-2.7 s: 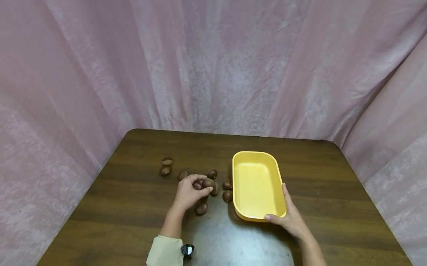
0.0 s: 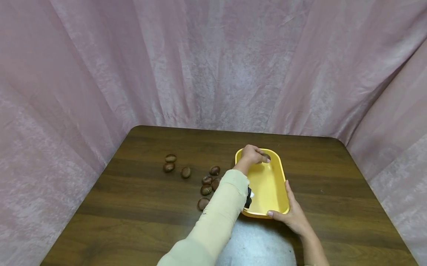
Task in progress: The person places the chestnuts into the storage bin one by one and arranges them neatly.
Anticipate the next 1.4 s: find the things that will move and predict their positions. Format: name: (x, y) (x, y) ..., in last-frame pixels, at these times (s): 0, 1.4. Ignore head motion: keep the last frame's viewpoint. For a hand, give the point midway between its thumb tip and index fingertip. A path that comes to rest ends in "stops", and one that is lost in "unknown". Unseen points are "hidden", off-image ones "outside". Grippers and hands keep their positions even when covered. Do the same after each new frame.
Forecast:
brown chestnut: (266, 157) (267, 168)

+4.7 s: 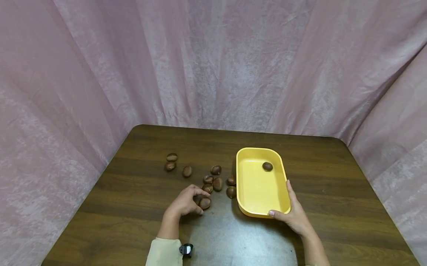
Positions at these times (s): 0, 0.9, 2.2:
reddish-brown chestnut: (205, 203) (206, 197) (230, 170)
left hand: (204, 204) (207, 198) (230, 170)

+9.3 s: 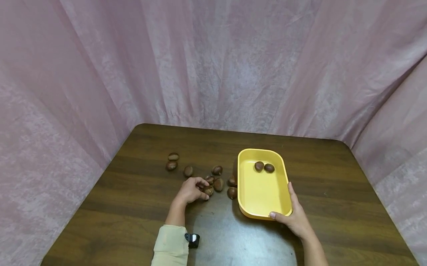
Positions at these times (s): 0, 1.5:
brown chestnut: (209, 191) (228, 173)
left hand: (207, 192) (228, 172)

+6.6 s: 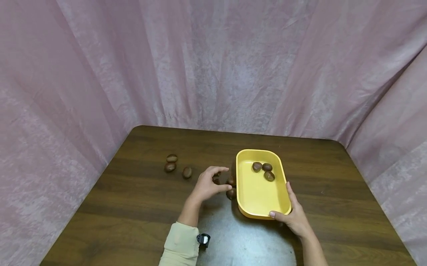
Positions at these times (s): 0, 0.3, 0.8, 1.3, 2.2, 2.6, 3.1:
dark brown chestnut: (208, 181) (208, 181) (208, 181) (208, 181) (209, 181) (216, 178) (226, 170)
left hand: (228, 177) (219, 179) (212, 180) (210, 180) (210, 182) (217, 178) (225, 170)

